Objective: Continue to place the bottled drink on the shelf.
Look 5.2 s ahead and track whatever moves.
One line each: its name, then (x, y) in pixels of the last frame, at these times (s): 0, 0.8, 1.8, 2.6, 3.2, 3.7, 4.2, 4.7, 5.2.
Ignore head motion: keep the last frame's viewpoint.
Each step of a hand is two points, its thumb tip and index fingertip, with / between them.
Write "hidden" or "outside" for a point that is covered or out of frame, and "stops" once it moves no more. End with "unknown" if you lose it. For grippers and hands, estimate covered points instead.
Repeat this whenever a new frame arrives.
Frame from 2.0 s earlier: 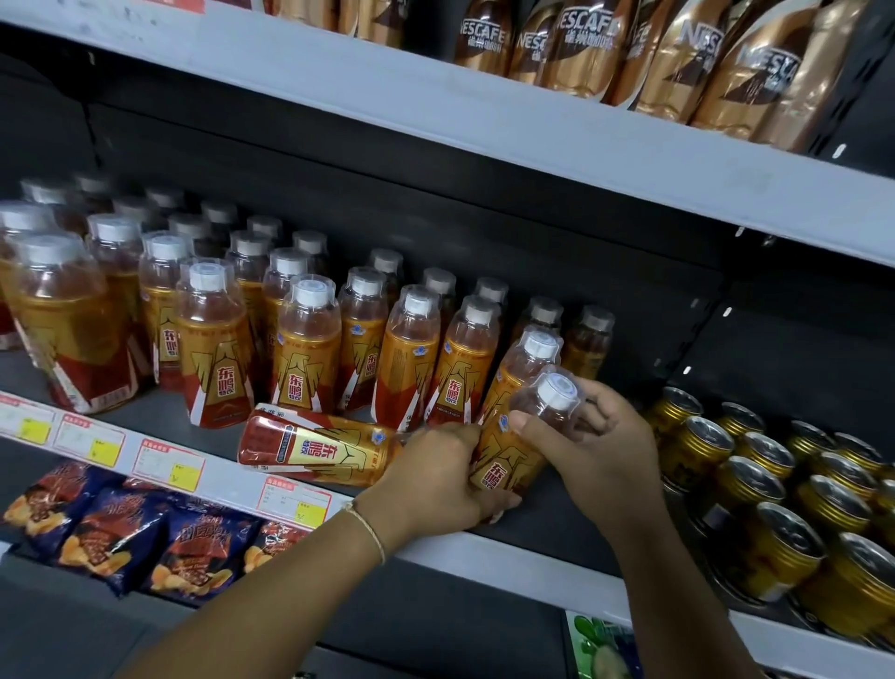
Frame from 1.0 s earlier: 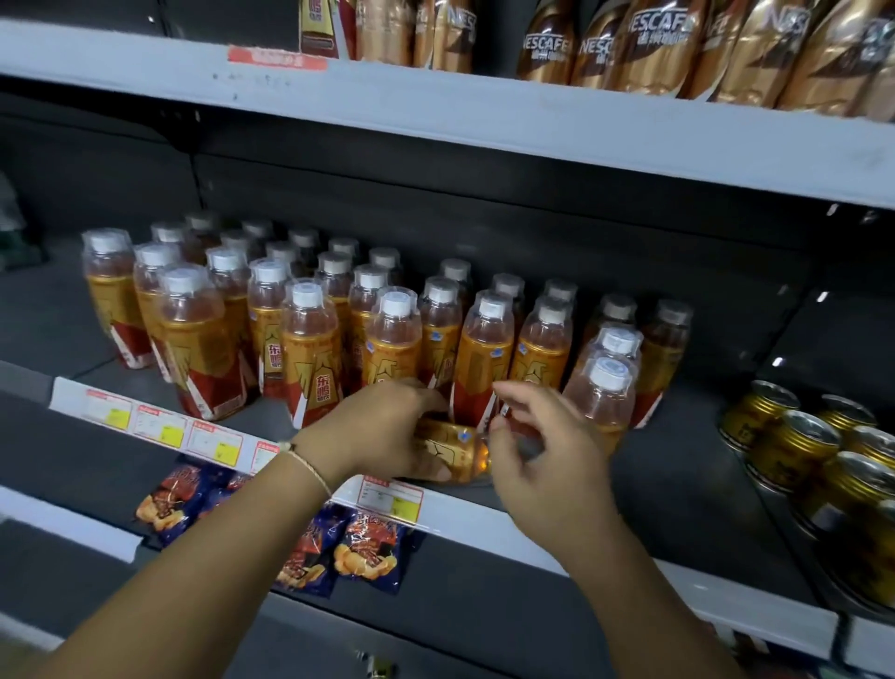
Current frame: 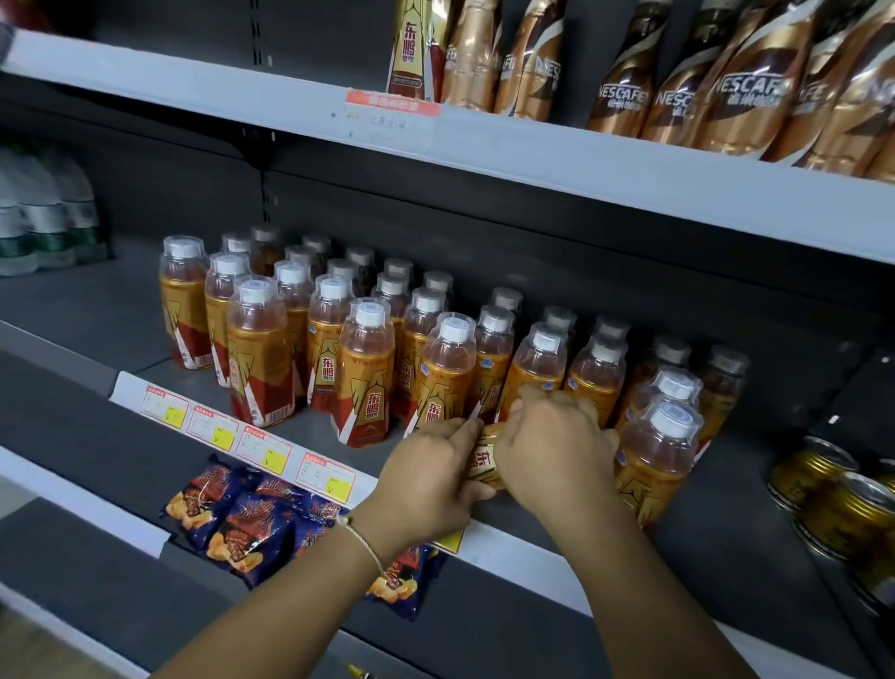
orange drink bottle with white cap: (485, 456) (493, 422) (513, 411) (512, 423) stops
orange drink bottle with white cap: (716, 395) (716, 395) (716, 395) (716, 395) (699, 402) (732, 410) (741, 407) (749, 409) (774, 413)
left hand: (490, 482)/(480, 409) (502, 461)/(486, 405) (523, 466)/(502, 456) (710, 540)/(703, 458) (687, 532)/(684, 456) (701, 541)/(702, 468) (695, 533)/(690, 463) (695, 529)/(690, 462) (728, 535)/(746, 486)
right hand: (514, 415)/(518, 404) (507, 395)/(491, 366) (606, 374)/(591, 331) (731, 452)/(739, 434) (667, 453)/(694, 427) (683, 447)/(738, 443) (687, 443)/(745, 443) (692, 443)/(751, 444) (737, 423)/(778, 418)

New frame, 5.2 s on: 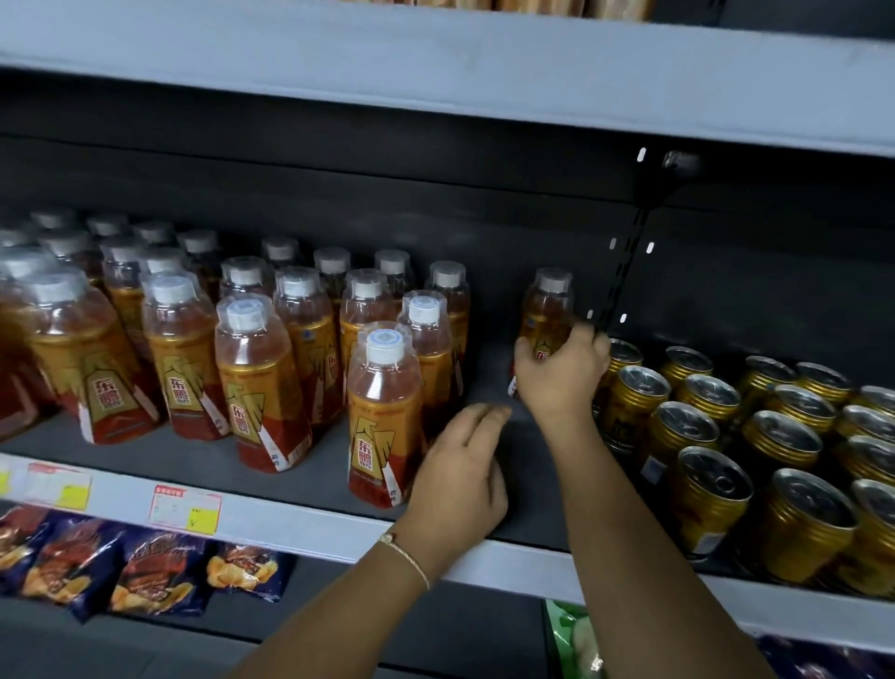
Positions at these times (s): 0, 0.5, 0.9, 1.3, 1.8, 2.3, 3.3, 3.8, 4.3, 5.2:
orange drink bottle with white cap: (383, 416) (385, 415) (435, 427) (540, 397) (547, 368) (542, 366) (547, 322) stops
orange drink bottle with white cap: (544, 322) (546, 289) stops
orange drink bottle with white cap: (431, 350) (431, 350) (431, 350) (431, 350) (431, 350) (431, 350) (443, 384) (517, 403) (558, 407) (553, 379)
left hand: (488, 453)/(505, 401) (365, 472)/(365, 409) (425, 508)/(417, 462) (522, 455)/(502, 431) (536, 427)/(512, 403) (519, 423)/(507, 390) (409, 427)/(418, 402) (488, 434)/(487, 410) (526, 445)/(520, 413) (490, 424)/(499, 411)
right hand: (520, 339)/(562, 327) (433, 410)/(433, 399) (427, 482)/(449, 428) (526, 447)/(543, 405) (539, 430)/(554, 392) (538, 421)/(554, 387) (440, 430)/(450, 394) (505, 464)/(524, 413) (534, 465)/(566, 407) (569, 446)/(589, 421)

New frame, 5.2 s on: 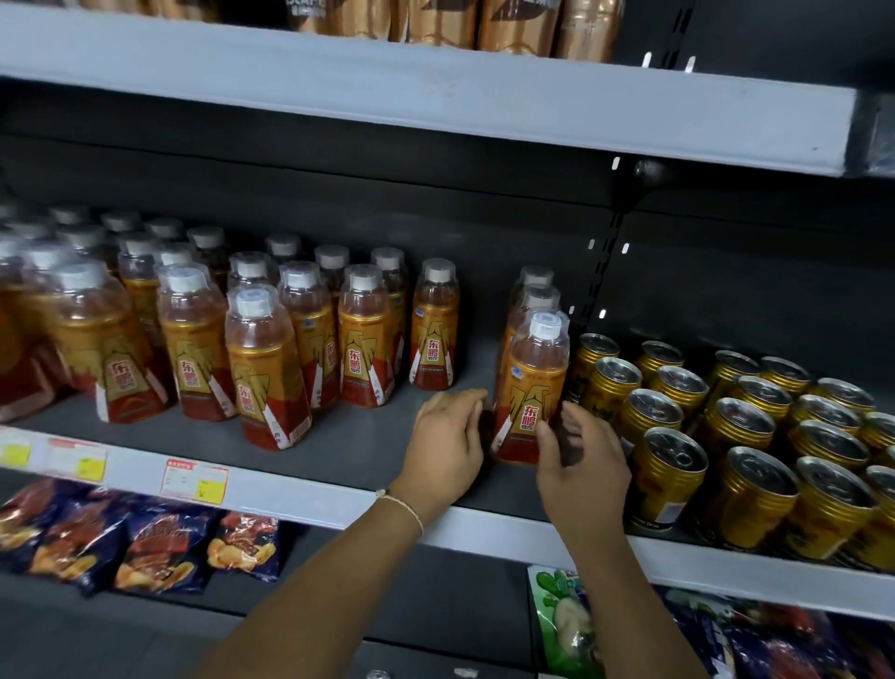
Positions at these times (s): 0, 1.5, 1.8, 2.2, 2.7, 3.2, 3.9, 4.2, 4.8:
orange drink bottle with white cap: (267, 368) (390, 394) (470, 411) (528, 428) stops
orange drink bottle with white cap: (434, 325) (434, 325) (434, 325) (434, 325) (434, 325) (434, 325) (434, 325) (433, 318) (452, 313)
left hand: (474, 407)/(483, 396) (355, 409)/(366, 412) (438, 430)/(446, 421) (502, 456)/(499, 437) (510, 458)/(506, 433) (504, 454)/(503, 429) (361, 392)/(374, 355) (364, 404)/(366, 353) (366, 404)/(362, 348)
right hand: (546, 428)/(565, 405) (388, 447)/(410, 392) (469, 468)/(488, 410) (514, 491)/(541, 429) (518, 490)/(548, 431) (515, 488)/(548, 430) (407, 390)/(432, 351) (407, 369)/(443, 359) (433, 360)/(479, 347)

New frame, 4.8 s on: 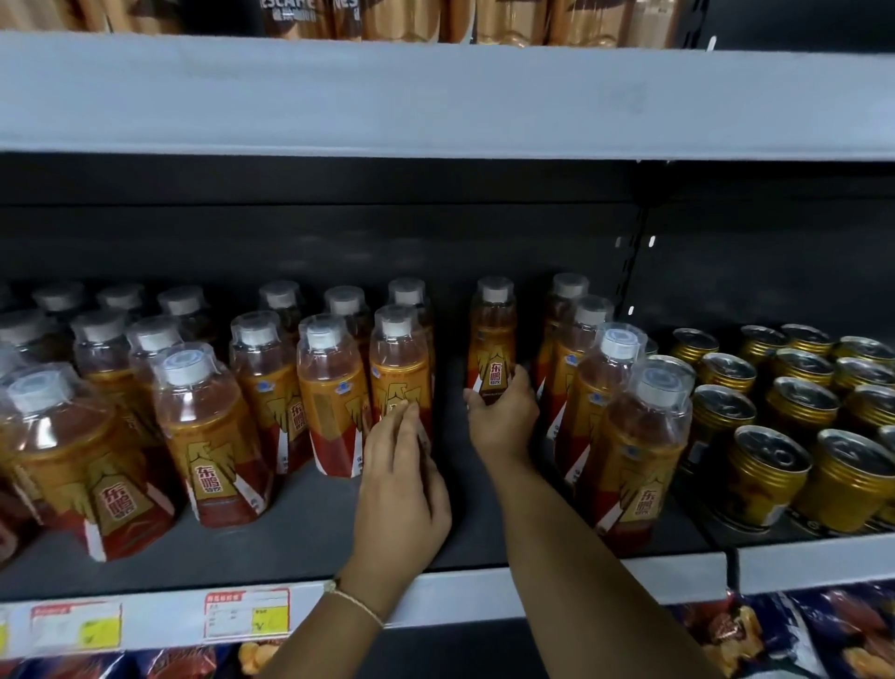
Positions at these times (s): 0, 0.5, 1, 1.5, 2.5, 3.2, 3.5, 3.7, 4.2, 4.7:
orange drink bottle with white cap: (491, 339) (499, 335) (498, 306) stops
orange drink bottle with white cap: (400, 367) (400, 367) (400, 367) (422, 388) (509, 383) (510, 376) (510, 374) (509, 332) stops
left hand: (426, 464)/(411, 402) (431, 465)/(411, 401) (407, 471)/(368, 403) (388, 453)/(378, 413) (478, 416)/(496, 401) (484, 409)/(496, 396) (487, 403)/(507, 404) (442, 416)/(452, 405) (318, 482)/(314, 423) (308, 466)/(301, 420)
right hand: (469, 391)/(513, 367) (477, 387)/(523, 366) (440, 435)/(446, 382) (429, 453)/(428, 406) (502, 468)/(543, 407) (490, 479)/(539, 401) (491, 480)/(540, 404) (495, 459)/(516, 404) (362, 461)/(393, 396) (324, 474)/(354, 422)

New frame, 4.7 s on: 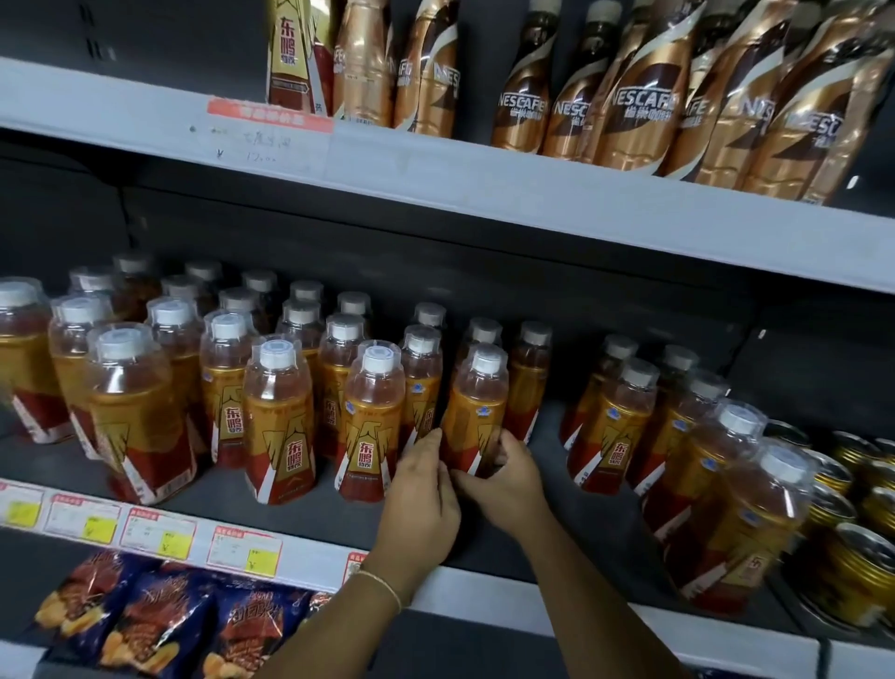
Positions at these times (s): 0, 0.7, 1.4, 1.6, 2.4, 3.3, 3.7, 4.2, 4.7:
orange drink bottle with white cap: (474, 410) (584, 459) (626, 461) (634, 459) stops
left hand: (441, 463)/(439, 423) (593, 474)/(576, 427) (599, 489)/(591, 456) (603, 494)/(596, 453) (571, 473)/(571, 448) (481, 449)/(487, 408) stops
right hand: (444, 475)/(469, 436) (548, 515)/(590, 483) (615, 542)/(659, 493) (611, 546)/(662, 496) (629, 568)/(643, 503) (505, 433)/(536, 396) (500, 429)/(535, 409) (503, 434)/(557, 414) (509, 430)/(570, 413)

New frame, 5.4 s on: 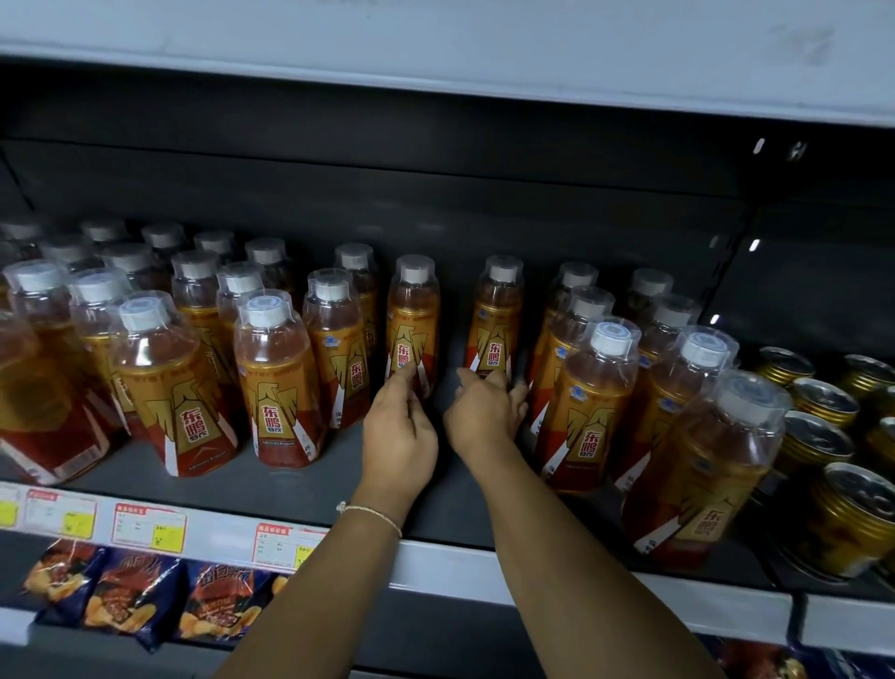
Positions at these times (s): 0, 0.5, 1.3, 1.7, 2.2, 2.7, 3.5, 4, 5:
orange drink bottle with white cap: (494, 319) (498, 320) (501, 321) (502, 320) (513, 272) stops
orange drink bottle with white cap: (411, 322) (411, 322) (411, 322) (411, 322) (413, 320) (436, 343) (498, 366) (502, 355) (506, 356)
left hand: (405, 404)/(407, 363) (407, 402)/(409, 364) (409, 396)/(410, 365) (406, 397)/(402, 365) (397, 386)/(381, 353) (392, 380)/(388, 359) (467, 417)/(469, 386) (477, 412)/(472, 375) (426, 412)/(423, 380)
right hand: (460, 395)/(460, 367) (453, 397)/(465, 355) (463, 385)/(468, 364) (463, 395)/(464, 372) (396, 375)/(429, 348) (424, 405)/(437, 376) (483, 450)/(529, 399) (479, 448)/(525, 392) (481, 453)/(509, 390)

